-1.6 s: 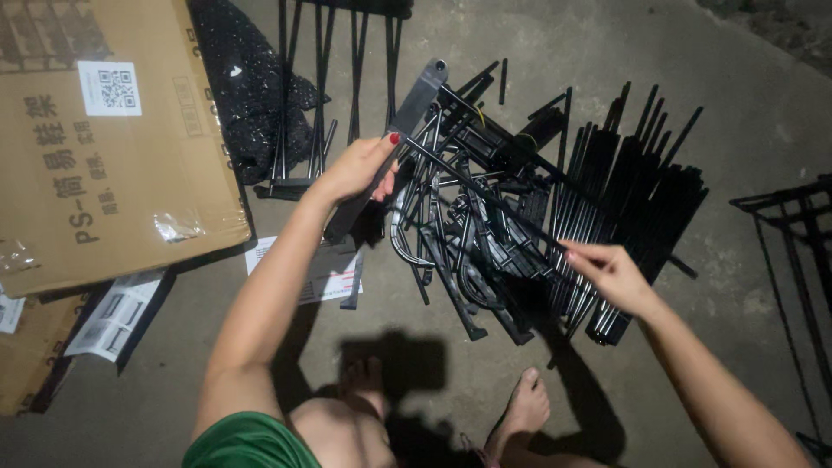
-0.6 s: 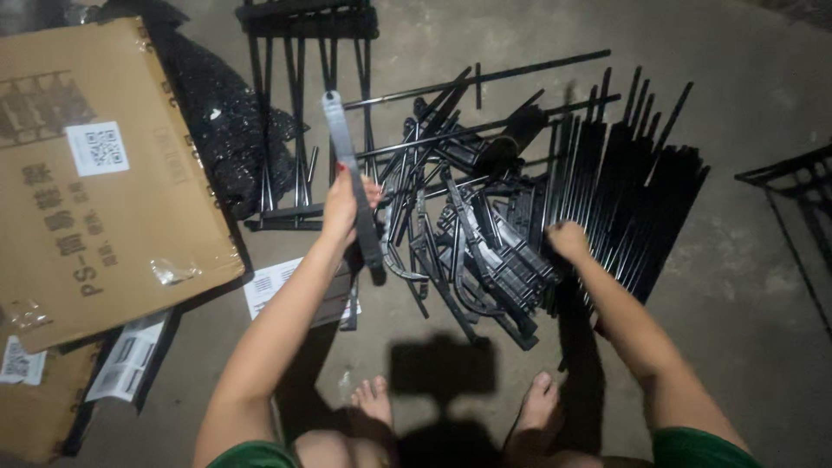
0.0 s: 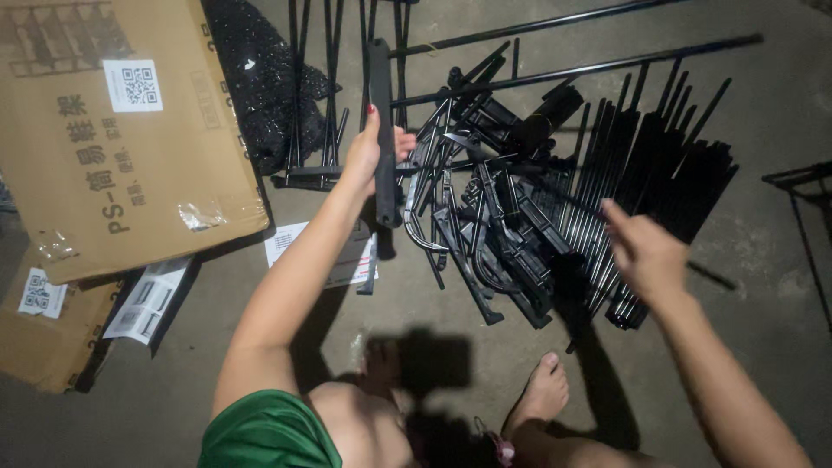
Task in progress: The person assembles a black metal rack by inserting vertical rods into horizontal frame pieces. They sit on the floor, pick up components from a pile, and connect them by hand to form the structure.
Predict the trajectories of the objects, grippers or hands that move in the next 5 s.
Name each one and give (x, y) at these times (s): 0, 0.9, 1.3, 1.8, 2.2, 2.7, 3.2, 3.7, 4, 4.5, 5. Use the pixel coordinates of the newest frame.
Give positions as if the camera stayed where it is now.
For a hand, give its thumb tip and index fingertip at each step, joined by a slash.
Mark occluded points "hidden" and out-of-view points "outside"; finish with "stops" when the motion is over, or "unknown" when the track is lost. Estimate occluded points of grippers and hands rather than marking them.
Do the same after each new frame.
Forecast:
wide black plastic connector bar: (382, 133) (389, 140) (395, 139) (383, 132) (363, 136) (370, 154) (353, 134) (367, 126) (373, 122) (370, 112) (392, 112)
black metal rod: (539, 25) (587, 63) (557, 116) (526, 45) (456, 21) (473, 54) (405, 19) (409, 28) (408, 30) hidden hidden
black metal rod: (572, 72) (585, 120) (553, 170) (533, 100) (501, 66) (487, 95) (455, 40) (493, 49) (515, 54) (487, 47) (583, 78)
black metal rod: (611, 224) (542, 217) (537, 221) (534, 154) (515, 113) (502, 134) (486, 72) (564, 82) (580, 98) (573, 90) (581, 139)
black metal rod: hidden hidden hidden hidden hidden (597, 231) (607, 172) (563, 207) (563, 220) (575, 207) (567, 198)
yellow rubber band: hidden (451, 63) (428, 58) (401, 50) (379, 45) (387, 41) (396, 37) (404, 33) (413, 28) hidden hidden
left hand: (368, 108)/(400, 131) (378, 114)/(404, 141) (392, 121)/(407, 148) (379, 122)/(397, 137) (354, 125)/(374, 136) (364, 141)/(382, 152) (333, 114)/(366, 126) (351, 101)/(380, 121) (357, 100)/(386, 120) (354, 91)/(383, 112) (382, 91)/(407, 114)
right hand: (620, 232)/(613, 206) (572, 243)/(548, 211) (553, 238)/(537, 213) (590, 189)/(599, 170) (581, 234)/(608, 231) (590, 223)/(593, 221) (605, 177)/(593, 167) (585, 220)/(552, 200) (575, 225)/(542, 212) (593, 212)/(559, 200) (583, 208)/(554, 189)

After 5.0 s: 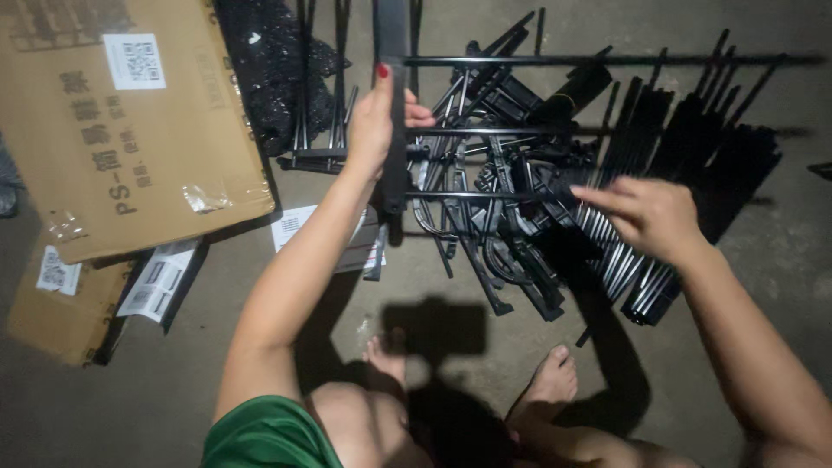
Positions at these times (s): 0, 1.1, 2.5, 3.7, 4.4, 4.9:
wide black plastic connector bar: (393, 97) (543, 174) (316, 107) (329, 94) (426, 179) (424, 172)
black metal rod: hidden (427, 92) (433, 164) hidden (257, 168) (273, 174)
black metal rod: (611, 60) (455, 81) (466, 73) hidden (258, 118) (287, 137)
black metal rod: (605, 131) (497, 70) hidden hidden (273, 76) (302, 88)
black metal rod: (585, 196) (555, 39) hidden hidden (326, 37) (337, 43)
black metal rod: hidden hidden hidden hidden (609, 215) (577, 227)
left hand: (381, 74)/(410, 100) (519, 214)/(511, 153) (292, 31)/(334, 22) (328, 108)/(322, 84) (431, 185)/(421, 174) (435, 180)/(435, 177)
right hand: (602, 207)/(570, 187) (613, 112)/(600, 110) (449, 156)/(451, 147) (574, 196)/(603, 204) (619, 223)/(616, 217) (593, 254)/(585, 224)

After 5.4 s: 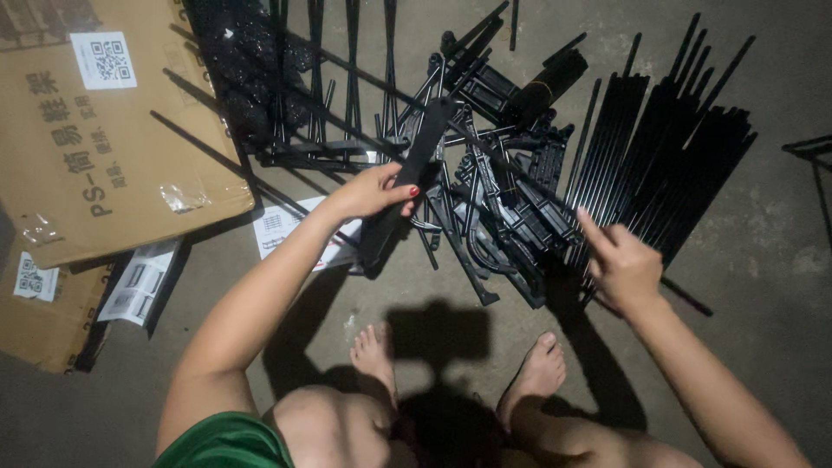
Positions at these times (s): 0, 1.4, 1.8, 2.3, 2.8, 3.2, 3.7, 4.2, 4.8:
wide black plastic connector bar: (407, 182) (399, 162) (384, 132) (390, 136) (391, 137) (401, 162) (400, 176) (411, 145) (405, 153)
black metal rod: (256, 179) (244, 174) (243, 204) (304, 250) (258, 208) (257, 216) (210, 213) (236, 178) (301, 243)
black metal rod: (270, 135) (253, 135) (242, 166) (276, 190) (258, 162) (259, 168) (218, 159) (252, 126) (273, 198)
black metal rod: (286, 91) (257, 93) (242, 113) (260, 171) (258, 107) (264, 116) (227, 104) (274, 78) (262, 153)
black metal rod: (312, 49) (274, 43) (242, 53) (244, 122) (259, 50) (268, 60) (255, 46) (334, 24) (257, 95)
black metal rod: (572, 214) (558, 146) (528, 65) (459, 8) (621, 42) (614, 112) (576, 147) (578, 119) (562, 40)
black metal rod: hidden hidden hidden hidden (590, 220) (574, 204) (568, 218) (561, 181) (581, 99)
left hand: (413, 193)/(413, 191) (402, 182)/(382, 160) (394, 153)/(368, 137) (407, 146)/(392, 141) (399, 149)/(395, 143) (410, 177)/(413, 175) (408, 193)/(388, 184) (419, 168)/(401, 151) (418, 156)/(395, 161)
right hand: (598, 250)/(578, 214) (578, 165)/(566, 148) (634, 150)/(640, 152) (561, 196)/(579, 202) (591, 224)/(586, 203) (588, 222)/(570, 193) (586, 235)/(565, 207) (578, 203)/(575, 184) (577, 208)/(599, 219)

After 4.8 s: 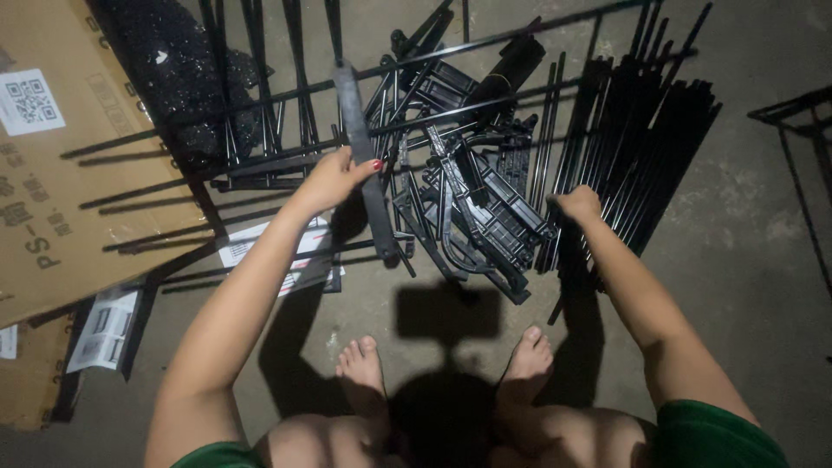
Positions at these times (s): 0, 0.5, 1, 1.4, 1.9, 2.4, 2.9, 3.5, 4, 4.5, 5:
wide black plastic connector bar: (365, 162) (356, 157) (340, 161) (342, 159) (345, 152) (331, 121) (334, 140) (267, 92) (262, 108) (285, 112) (172, 106)
black metal rod: (266, 265) (235, 257) (210, 246) (183, 235) (159, 212) (200, 251) (255, 266) (157, 241) (131, 250) (81, 202) (38, 225)
black metal rod: (231, 222) (223, 211) (205, 196) (181, 184) (163, 157) (177, 196) (225, 227) (136, 189) (118, 195) (77, 139) (29, 163)
black metal rod: (214, 178) (211, 159) (196, 144) (176, 127) (173, 95) (153, 145) (203, 183) (115, 132) (98, 134) (90, 67) (20, 95)
black metal rod: (202, 120) (204, 102) (195, 84) (179, 64) (244, 44) (134, 67) (175, 129) (88, 67) (71, 71) hidden hidden
black metal rod: (507, 35) (525, 32) (551, 53) (551, 86) (547, 106) (405, 12) (400, 3) outside (410, 7) (521, 31) (427, 57)
black metal rod: (533, 92) (564, 95) (559, 129) (544, 153) (534, 169) (481, 58) (491, 31) (479, 3) (483, 15) (490, 100) (352, 63)
black metal rod: hidden (594, 223) (521, 229) (541, 230) (521, 222) (491, 112) (533, 84) (511, 73) (511, 87) (479, 175) (354, 123)
black metal rod: hidden hidden hidden hidden hidden hidden hidden (542, 215) (500, 235) (487, 228) (365, 179)
left hand: (378, 165)/(356, 171) (367, 183)/(373, 162) (349, 191)/(360, 164) (350, 193)/(354, 168) (355, 190)/(350, 163) (354, 154)/(336, 131) (360, 167)/(340, 141) (303, 97)/(280, 102) (294, 102)/(277, 104) (312, 106)/(286, 106) (195, 103)/(169, 105)
right hand: (549, 198)/(572, 206) (590, 221)/(588, 202) (551, 245)/(535, 222) (581, 246)/(539, 221) (547, 240)/(524, 217) (579, 157)/(602, 139) (554, 202)/(574, 211) (562, 235)/(552, 212) (540, 257)/(505, 232) (510, 245)/(482, 224) (516, 174)/(517, 147)

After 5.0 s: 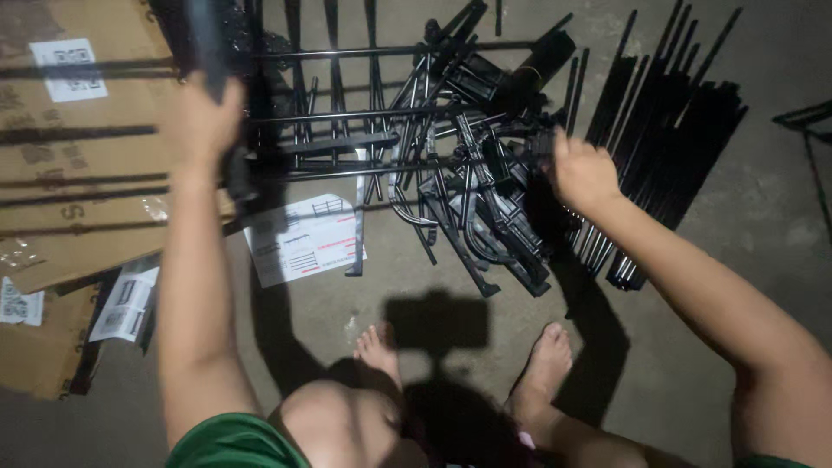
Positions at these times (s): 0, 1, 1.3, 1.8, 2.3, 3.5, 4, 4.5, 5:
wide black plastic connector bar: (218, 85) (153, 164) (153, 164) (183, 167) (172, 209) (160, 217) (174, 218) stops
black metal rod: (91, 194) (96, 249) (96, 249) (112, 262) (99, 300) (119, 301) (121, 316) stops
black metal rod: (85, 134) (93, 206) (93, 206) (108, 221) (94, 267) (102, 281) stops
black metal rod: (78, 68) (84, 158) (84, 158) (104, 177) (89, 224) (86, 254) (94, 249) stops
black metal rod: hidden (88, 108) (88, 108) (102, 119) (83, 169) (66, 218) (84, 200) stops
black metal rod: (474, 43) (307, 84) (307, 84) (304, 113) (318, 145) (303, 154) (301, 152) (306, 160) (304, 163)
black metal rod: (390, 49) (290, 138) (290, 138) (306, 158) (324, 197) (316, 184) (320, 198) stops
black metal rod: (390, 110) (293, 181) (293, 181) (317, 202) (336, 214) (322, 211) (332, 238) stops
black metal rod: (397, 168) (302, 226) (302, 226) (323, 241) (340, 254) (336, 238) (346, 279) (351, 266) (347, 266)
narrow black plastic end bar: hidden (515, 159) (509, 173) (505, 158) (514, 159) (503, 158) (496, 167) (505, 174) (505, 167)
left hand: (237, 83)/(212, 84) (156, 147)/(96, 133) (310, 85)/(304, 64) (418, 109)/(418, 96) (432, 148)/(443, 126) (455, 118)/(464, 95) (440, 119)/(452, 107) (448, 140)/(454, 132) (450, 142)/(457, 133)
right hand: (551, 169)/(554, 142) (518, 208)/(514, 195) (531, 203)/(505, 194) (496, 200)/(495, 189) (513, 182)/(496, 174) (504, 198)/(506, 159) (498, 201)/(500, 163) (513, 160)/(491, 148) (506, 171)/(509, 128)

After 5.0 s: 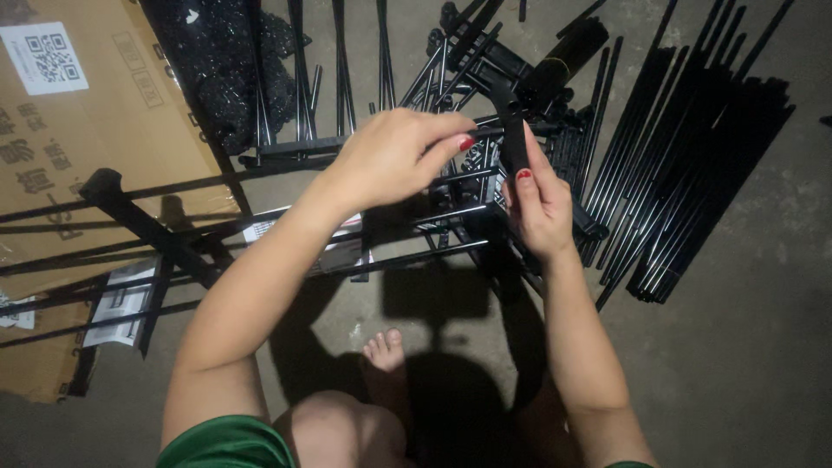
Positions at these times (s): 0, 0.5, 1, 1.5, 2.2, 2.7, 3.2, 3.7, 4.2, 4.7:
wide black plastic connector bar: (153, 230) (144, 242) (166, 220) (174, 220) (227, 199) (205, 211) (122, 340) hidden hidden hidden
black metal rod: (98, 325) (98, 324) (110, 316) (121, 322) (141, 325) (139, 329) (100, 445) outside outside outside
black metal rod: (78, 296) (78, 301) (85, 287) (96, 296) (123, 293) (121, 296) (75, 403) outside outside outside
black metal rod: (68, 257) (61, 272) (73, 249) (85, 258) (105, 260) (95, 256) (29, 376) outside hidden outside
black metal rod: (43, 211) (31, 231) (55, 202) (62, 212) (94, 211) (75, 214) outside hidden hidden hidden
black metal rod: (306, 161) (302, 171) (311, 162) (312, 157) (341, 112) (344, 143) (325, 188) (224, 218) (246, 163) (287, 173)
black metal rod: (318, 202) (315, 207) (323, 196) (324, 191) (359, 159) (364, 186) (354, 246) (282, 303) (322, 266) (354, 253)
black metal rod: (331, 239) (328, 240) (330, 232) (337, 222) (365, 203) (371, 217) (366, 291) (306, 407) (350, 377) (384, 330)
black metal rod: (348, 269) (342, 270) (349, 261) (350, 249) (378, 244) (379, 249) (384, 314) (373, 365) (417, 359) (435, 348)
narrow black plastic end bar: (517, 169) (513, 174) (511, 171) (522, 166) (522, 177) (534, 162) (529, 207) (569, 166) (603, 115) (607, 138)
left hand: (464, 142)/(471, 132) (471, 141)/(472, 129) (465, 143)/(471, 131) (472, 131)/(472, 106) (429, 142)/(425, 130) (455, 171)/(454, 164) (469, 231)/(468, 200) (418, 231)/(435, 188) (498, 155)/(508, 118) (527, 166)/(532, 138)
right hand: (518, 173)/(524, 127) (515, 184)/(523, 132) (508, 181)/(517, 128) (519, 169)/(523, 128) (524, 141)/(511, 142) (534, 116)/(515, 126) (531, 136)/(501, 159) (584, 104)/(540, 125) (595, 34)/(565, 70) (592, 78)/(599, 88)

